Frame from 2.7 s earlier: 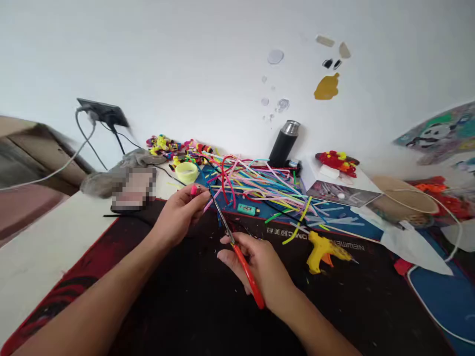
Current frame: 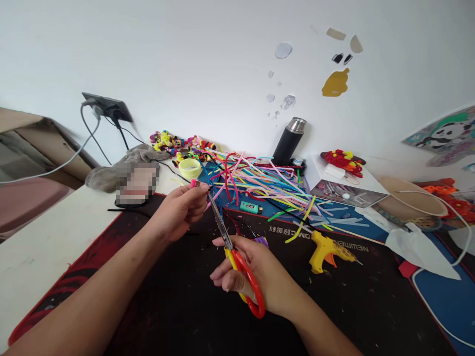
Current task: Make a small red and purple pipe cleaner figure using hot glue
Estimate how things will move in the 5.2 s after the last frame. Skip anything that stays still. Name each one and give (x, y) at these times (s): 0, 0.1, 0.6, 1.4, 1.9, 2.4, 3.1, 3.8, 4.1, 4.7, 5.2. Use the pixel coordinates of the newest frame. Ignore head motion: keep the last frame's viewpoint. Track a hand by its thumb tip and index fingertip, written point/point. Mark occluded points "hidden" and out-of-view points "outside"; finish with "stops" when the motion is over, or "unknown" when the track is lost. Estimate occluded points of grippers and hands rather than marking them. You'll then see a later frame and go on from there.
scissors with red and yellow handles: (235, 257) (234, 257) (240, 253) stops
right hand: (214, 279)/(210, 245) (221, 281)/(209, 245) (221, 255)/(213, 241) (223, 242)/(217, 256) (219, 243)/(217, 256) (217, 245)/(218, 257) (215, 245)/(219, 256) (215, 260)/(215, 247) (224, 271)/(213, 242) (221, 246)/(215, 243) (218, 246)/(215, 251)

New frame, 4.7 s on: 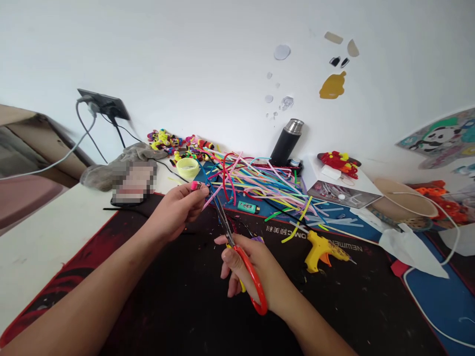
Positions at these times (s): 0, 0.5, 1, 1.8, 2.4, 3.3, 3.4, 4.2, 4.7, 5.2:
scissors with red and yellow handles: (237, 250) (237, 250) (237, 250) (237, 250) (243, 251) (258, 250) (258, 251) (257, 252) (255, 252) (251, 254)
left hand: (218, 189)/(196, 201) (218, 191)/(198, 204) (219, 191)/(199, 204) (205, 176)/(203, 186) (214, 183)/(212, 193) (211, 181)/(207, 214) (212, 182)/(205, 215) (206, 185)/(201, 215) (210, 187)/(203, 217) (211, 187)/(204, 218)
right hand: (218, 245)/(212, 242) (215, 245)/(212, 250) (213, 246)/(215, 254) (212, 246)/(215, 256) (242, 227)/(212, 261) (263, 216)/(229, 263) (266, 217)/(234, 266) (261, 222)/(240, 268) (260, 223)/(235, 269) (258, 222)/(233, 272)

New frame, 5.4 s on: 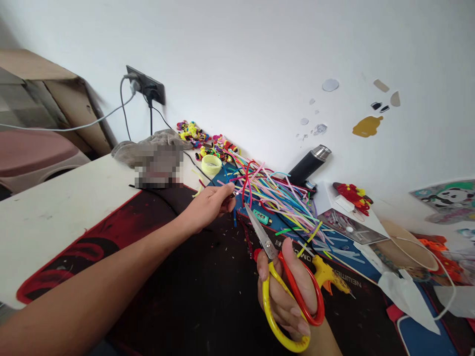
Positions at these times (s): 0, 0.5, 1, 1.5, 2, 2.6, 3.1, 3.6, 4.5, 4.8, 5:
scissors with red and yellow handles: (276, 266) (264, 263) (259, 263) (257, 262) (252, 262) (256, 261) (273, 249) stops
small pink pipe cleaner figure piece: hidden (234, 185) (229, 184) (231, 187) (231, 188) (231, 184) (241, 204) (248, 223) stops
left hand: (239, 184)/(229, 213) (243, 181)/(238, 198) (247, 191)/(237, 199) (254, 198)/(242, 199) (251, 200)/(234, 205) (253, 194)/(231, 199) (257, 213)/(240, 221) (263, 237)/(248, 243) (265, 237)/(251, 244) (267, 240)/(248, 244) (268, 240)/(248, 243)
right hand: (283, 235)/(261, 279) (267, 243)/(236, 261) (244, 253)/(233, 258) (239, 253)/(231, 254) (234, 254)/(229, 251) (247, 249)/(227, 253) (262, 236)/(248, 239) (261, 238)/(255, 243) (256, 241)/(257, 246) (257, 240)/(257, 246) (259, 238)/(256, 245)

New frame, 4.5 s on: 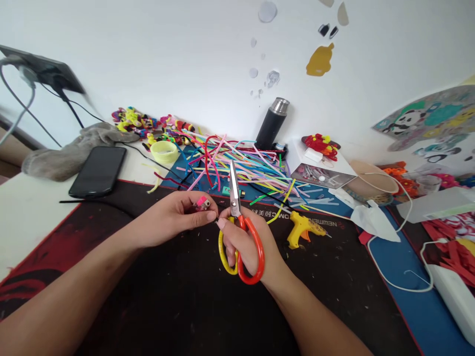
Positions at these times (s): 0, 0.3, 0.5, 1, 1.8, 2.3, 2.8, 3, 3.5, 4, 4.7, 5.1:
scissors with red and yellow handles: (237, 222) (237, 221) (237, 222) (235, 223) (236, 221) (216, 241) (216, 241) (221, 249) (224, 250) (227, 254) (221, 265) (219, 263)
small pink pipe cleaner figure piece: (203, 203) (203, 204) (203, 205) (202, 202) (195, 196) (154, 174) (156, 170) (158, 169) (156, 166) (162, 167) stops
left hand: (221, 213)/(213, 224) (223, 215)/(209, 225) (223, 216)/(208, 224) (223, 213)/(207, 223) (217, 207)/(202, 217) (180, 183)/(172, 196) (180, 176)/(175, 191) (179, 176)/(171, 194) (178, 169)/(172, 192) (183, 173)/(175, 198) (184, 172)/(180, 191) (185, 172)/(191, 183)
right hand: (211, 221)/(219, 224) (211, 219)/(219, 224) (214, 217)/(218, 223) (208, 220)/(216, 223) (212, 216)/(215, 223) (182, 252)/(195, 235) (185, 253)/(195, 238) (190, 261)/(201, 246) (190, 268)/(209, 260) (193, 280)/(212, 267) (207, 249)/(212, 247) (189, 208)/(195, 210)

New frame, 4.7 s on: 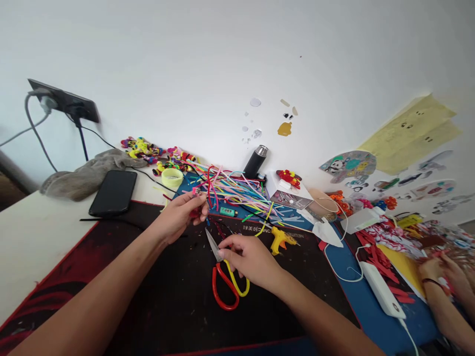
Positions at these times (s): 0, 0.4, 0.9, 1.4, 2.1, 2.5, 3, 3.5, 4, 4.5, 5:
small pink pipe cleaner figure piece: (197, 192) (197, 193) (201, 211) (202, 228) (210, 212) (212, 216) (217, 219) (223, 220) (219, 219) stops
left hand: (214, 195)/(204, 208) (214, 195)/(210, 202) (211, 194)/(206, 199) (220, 203)/(214, 209) (210, 193)/(206, 201) (220, 198)/(210, 203) (222, 200)/(212, 207) (222, 200)/(213, 210) (226, 202)/(215, 211) (222, 203)/(216, 209) (215, 210)/(214, 212)
right hand: (216, 254)/(217, 254) (208, 221)/(205, 224) (195, 217)/(197, 224) (199, 211)/(198, 229) (209, 217)/(199, 221) (207, 223)/(206, 228) (210, 218)/(206, 230) (219, 216)/(219, 234) (209, 217)/(219, 235) (210, 214)/(219, 232) (208, 213)/(217, 233)

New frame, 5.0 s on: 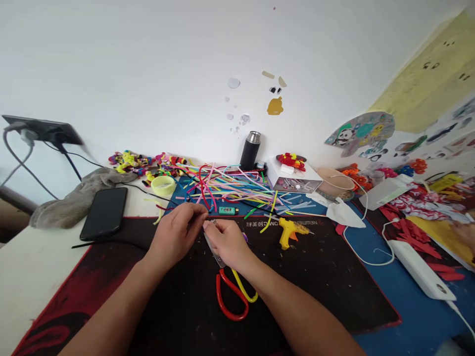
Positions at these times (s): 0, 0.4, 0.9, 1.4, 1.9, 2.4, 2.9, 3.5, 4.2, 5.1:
small pink pipe cleaner figure piece: (212, 222) (211, 220) (211, 219) (214, 217) (220, 218) (226, 212) stops
left hand: (205, 215)/(205, 216) (207, 215)/(207, 217) (208, 214)/(207, 217) (207, 214)/(206, 217) (205, 207)/(203, 214) (207, 210)/(206, 217) (213, 215)/(210, 222) (215, 217)/(213, 224) stops
right hand: (198, 219)/(214, 239) (199, 220)/(213, 238) (198, 218)/(214, 238) (200, 218)/(216, 235) (214, 216)/(221, 235) (217, 211)/(217, 221) (217, 212)/(221, 221) (215, 215)/(223, 223) (214, 216)/(225, 224) (216, 213)/(220, 221)

